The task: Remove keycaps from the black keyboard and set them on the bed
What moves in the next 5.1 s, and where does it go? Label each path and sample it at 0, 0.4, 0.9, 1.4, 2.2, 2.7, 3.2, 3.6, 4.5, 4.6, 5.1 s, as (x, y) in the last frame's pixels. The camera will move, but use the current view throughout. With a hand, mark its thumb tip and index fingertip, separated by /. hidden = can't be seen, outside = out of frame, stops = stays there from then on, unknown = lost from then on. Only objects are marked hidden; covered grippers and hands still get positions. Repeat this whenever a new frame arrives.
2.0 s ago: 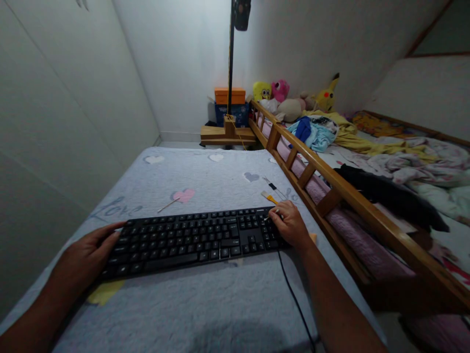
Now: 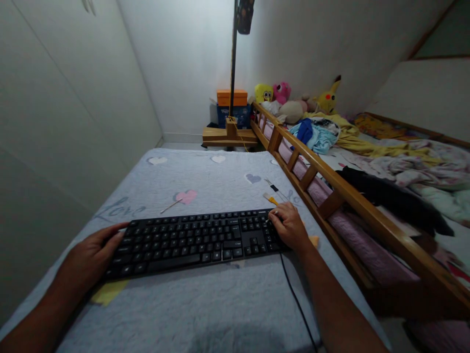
right hand: (270, 214)/(270, 221) (267, 215)/(267, 221) (272, 214)/(271, 220) (270, 211)/(268, 216) (263, 213)/(262, 219) (263, 214)/(261, 219) (262, 216)/(264, 224) (263, 212)/(261, 217) (263, 214)/(261, 220) (263, 216)/(262, 221) (264, 221)/(264, 228)

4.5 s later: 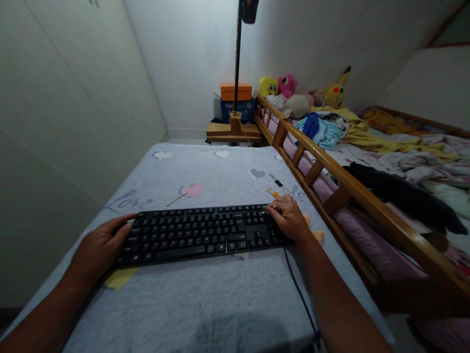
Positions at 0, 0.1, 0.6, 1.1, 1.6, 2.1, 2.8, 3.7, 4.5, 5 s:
cotton swab: (271, 208) (272, 210) (273, 213) (267, 217) (273, 216) (274, 217) (267, 219) (268, 219) (263, 219) (260, 220)
right hand: (268, 208)/(266, 213) (268, 210)/(267, 215) (269, 214)/(269, 221) (263, 218)/(262, 223) (272, 216)/(269, 221) (270, 217)/(267, 221) (264, 219)/(262, 223) (266, 218)/(265, 223) (261, 219)/(259, 223) (258, 220)/(255, 223)

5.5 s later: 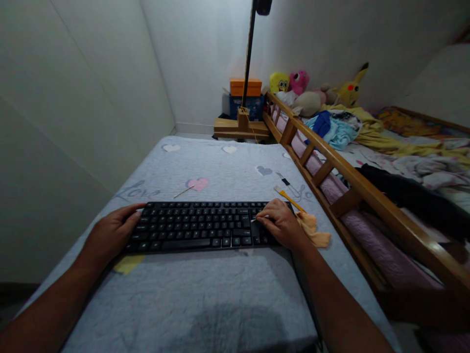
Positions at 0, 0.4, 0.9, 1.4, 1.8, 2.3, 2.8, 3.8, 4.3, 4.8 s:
cotton swab: (261, 218) (260, 213) (260, 213) (260, 214) (260, 213) (260, 216) (265, 216) (269, 214) (278, 212) (279, 211)
right hand: (259, 218)/(256, 221) (258, 214)/(255, 217) (258, 214)/(256, 219) (257, 215)/(257, 221) (257, 213)/(257, 219) (257, 216)/(257, 222) (263, 216)/(263, 222) (267, 214)/(267, 220) (276, 212)/(276, 219) (276, 210)/(277, 218)

